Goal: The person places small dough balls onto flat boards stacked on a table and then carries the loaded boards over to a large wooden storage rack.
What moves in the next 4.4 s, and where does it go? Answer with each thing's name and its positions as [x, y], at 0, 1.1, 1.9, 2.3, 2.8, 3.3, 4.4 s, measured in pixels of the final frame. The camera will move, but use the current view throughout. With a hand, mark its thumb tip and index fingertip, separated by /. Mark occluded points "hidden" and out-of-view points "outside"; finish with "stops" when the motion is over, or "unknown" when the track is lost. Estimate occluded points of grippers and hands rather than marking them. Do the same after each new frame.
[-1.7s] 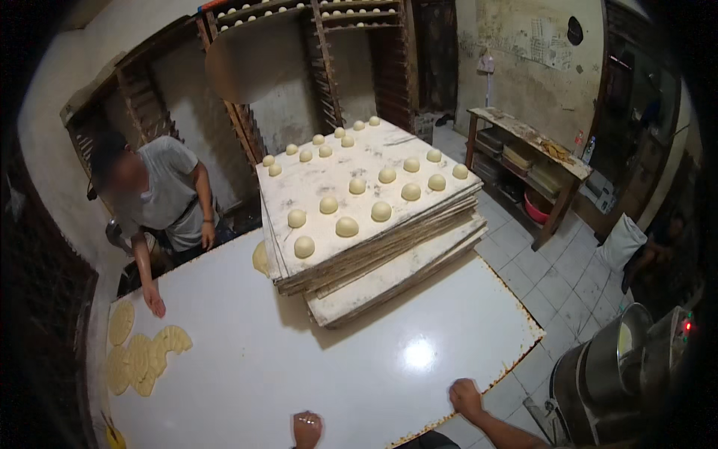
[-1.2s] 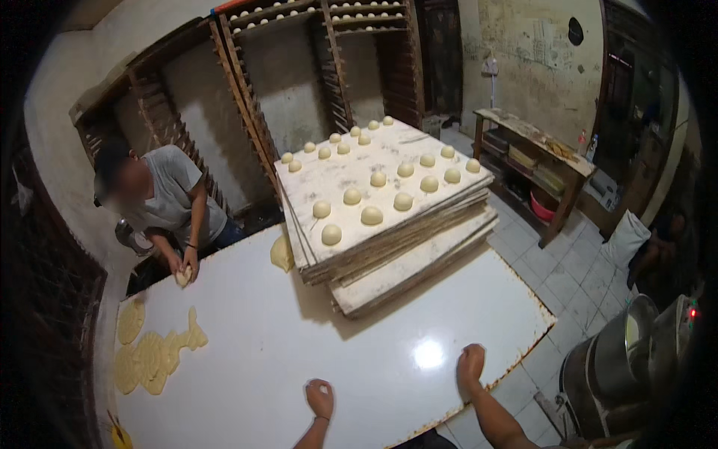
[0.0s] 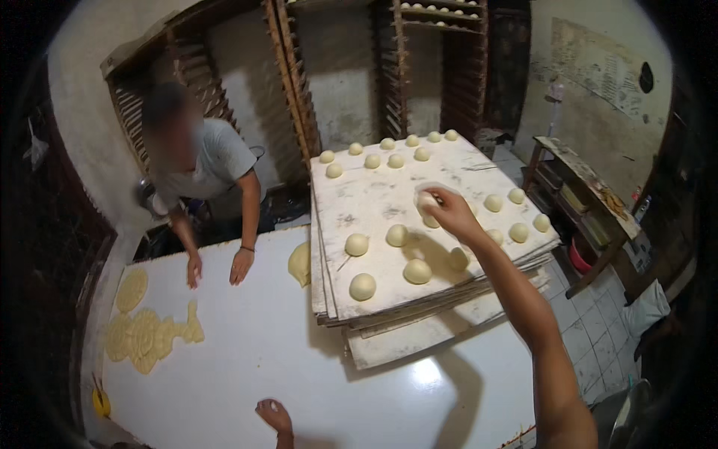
dough ball: [426, 202] [365, 192] stops
dough ball: [273, 409] [330, 197] stops
dough ball: hidden hidden [235, 368] [405, 446] outside hidden hidden
dough ball: hidden hidden hidden outside [317, 428] [338, 422] [317, 426]
left hand: [276, 409]/[272, 409] [269, 338]/[265, 324] [218, 448]/[223, 445] outside [329, 432]/[324, 426] [342, 421]/[339, 424] [326, 426]/[323, 426]
right hand: [417, 211]/[414, 196] [409, 398]/[404, 397] [236, 362]/[244, 358] outside/[414, 448] outside/[445, 446] [431, 435]/[433, 437] [431, 443]/[434, 442]

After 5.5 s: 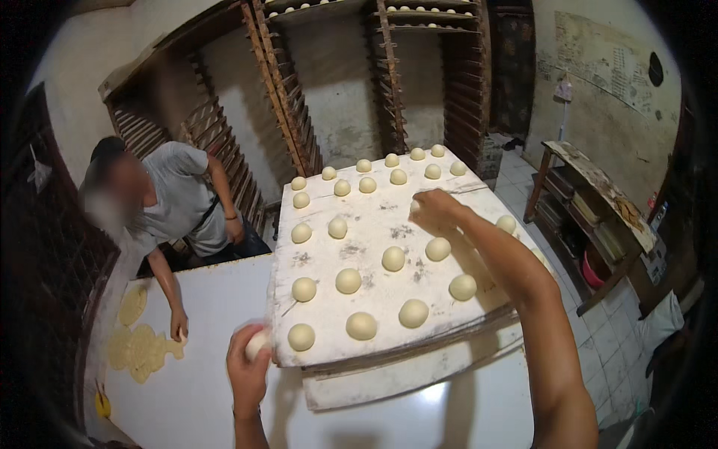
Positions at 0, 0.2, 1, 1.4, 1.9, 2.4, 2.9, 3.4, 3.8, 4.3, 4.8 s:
dough ball: [258, 345] [383, 205] [389, 213] stops
dough ball: hidden hidden [168, 352] [172, 343] [231, 443] outside outside [489, 422] [526, 345] [551, 221] [489, 195]
dough ball: hidden hidden hidden hidden outside [270, 444] [302, 437] outside [356, 404] [416, 304] [467, 180]
left hand: [280, 348]/[272, 330] [399, 210]/[396, 196] outside outside outside/[252, 448] outside [311, 437]/[310, 434] [327, 443]/[327, 443] [305, 440]/[303, 440] [259, 430]/[255, 423] [468, 190]/[468, 174]
right hand: [419, 208]/[421, 193] [486, 185]/[475, 169] [283, 431]/[285, 431] [191, 346]/[197, 339] [266, 435]/[271, 435] outside outside outside outside [547, 222]/[544, 210] [536, 176]/[529, 162]

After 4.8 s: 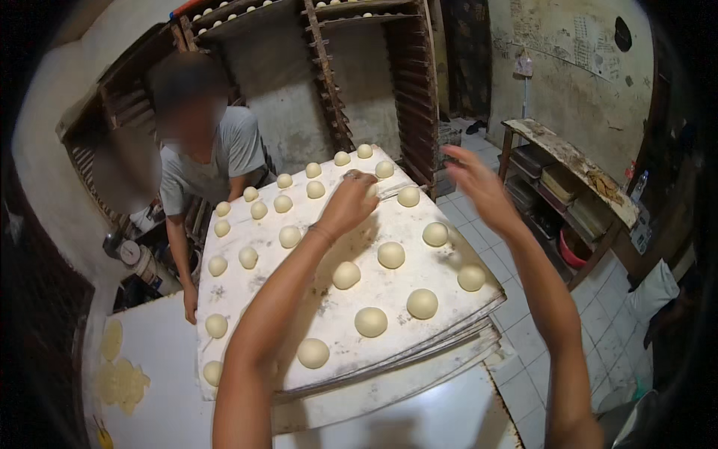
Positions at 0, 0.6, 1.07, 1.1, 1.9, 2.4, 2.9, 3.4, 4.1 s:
dough ball: [369, 190] [273, 285] hidden hidden hidden hidden hidden hidden hidden
dough ball: hidden hidden [139, 384] [139, 384] [179, 433] outside hidden hidden hidden
left hand: [376, 199]/[375, 179] outside outside outside outside outside outside outside outside
right hand: [452, 173]/[447, 155] outside [197, 419]/[200, 418] [188, 409]/[192, 408] [203, 425]/[209, 427] outside outside outside outside

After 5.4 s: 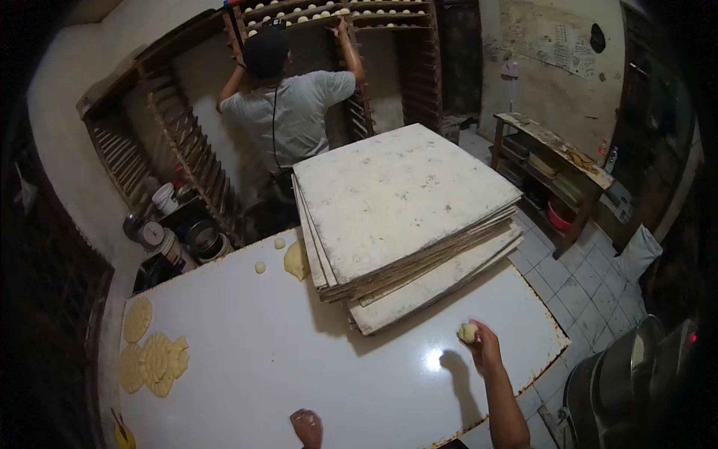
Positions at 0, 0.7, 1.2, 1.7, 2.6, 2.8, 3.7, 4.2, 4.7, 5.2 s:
dough ball: [468, 332] [406, 234] stops
dough ball: [309, 420] [324, 281] [360, 253] stops
dough ball: hidden hidden hidden [212, 346] [478, 417] [464, 424] [470, 410] [465, 411] [459, 412] [488, 363]
dough ball: hidden hidden hidden hidden outside [341, 441] [306, 402] [327, 398] [303, 398] [309, 407]
left hand: [316, 417]/[314, 417] [332, 288]/[317, 268] [338, 377]/[329, 364] outside/[249, 448] outside [368, 435]/[362, 421] [329, 401]/[326, 403] [333, 394]/[332, 396] [314, 401]/[313, 402] [313, 398]/[307, 397]
right hand: [476, 329]/[469, 320] [480, 272]/[477, 262] [428, 357]/[426, 356] [203, 355]/[208, 350] [484, 420]/[478, 412] [476, 417]/[491, 408] [465, 407]/[467, 406] [453, 393]/[453, 394] [449, 413]/[452, 414] [495, 360]/[490, 353]

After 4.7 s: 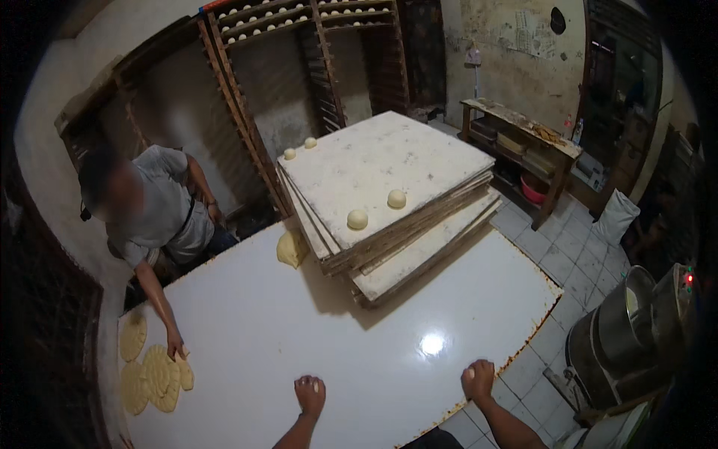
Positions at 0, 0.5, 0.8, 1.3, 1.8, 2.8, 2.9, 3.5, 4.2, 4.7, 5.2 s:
dough ball: [471, 373] [489, 318] [465, 180] [448, 174] stops
dough ball: [314, 386] [323, 395] [314, 349] [423, 183] stops
dough ball: hidden hidden hidden hidden [182, 374] [258, 415] [318, 413] [481, 351] hidden hidden hidden
dough ball: hidden hidden hidden hidden hidden [275, 410] [329, 413] [383, 400] hidden hidden hidden
left hand: [326, 388]/[325, 389] [324, 385]/[318, 385] [312, 346]/[304, 344] [425, 194]/[416, 179] [391, 407]/[384, 400] [263, 404]/[265, 399] [305, 404]/[308, 403] [380, 383]/[364, 375] [352, 360]/[354, 362] [383, 387]/[382, 390] [324, 374]/[322, 374]
right hand: [462, 376]/[465, 376] [495, 315]/[489, 310] [461, 189]/[460, 175] [519, 216]/[514, 211] [421, 348]/[412, 339] [320, 411]/[322, 405] [328, 414]/[331, 410] [499, 332]/[499, 327] [499, 315]/[500, 316] [482, 344]/[483, 343] [485, 329]/[487, 330]

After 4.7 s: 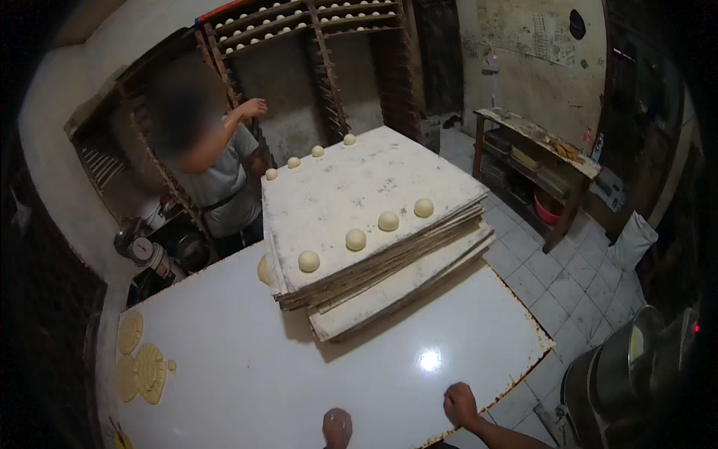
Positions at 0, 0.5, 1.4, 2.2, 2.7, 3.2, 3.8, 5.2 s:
dough ball: [388, 221] [388, 221] [388, 221] [388, 221] [388, 219] [388, 217] [373, 230] [373, 230]
dough ball: hidden hidden [454, 408] [470, 181] stops
dough ball: hidden hidden [283, 412] [434, 189] [444, 194] stops
left hand: [344, 414]/[342, 417] [289, 393]/[287, 393] [268, 407]/[271, 409] [438, 202]/[434, 181] [423, 217]/[419, 205] [392, 233]/[389, 226] [197, 382]/[198, 372] [330, 444]/[330, 422]
right hand: [453, 388]/[454, 388] [457, 374]/[459, 375] [450, 409]/[455, 402] [506, 181]/[510, 166] [561, 291]/[556, 293] [569, 311]/[564, 315] [329, 394]/[329, 389] [342, 433]/[342, 429]

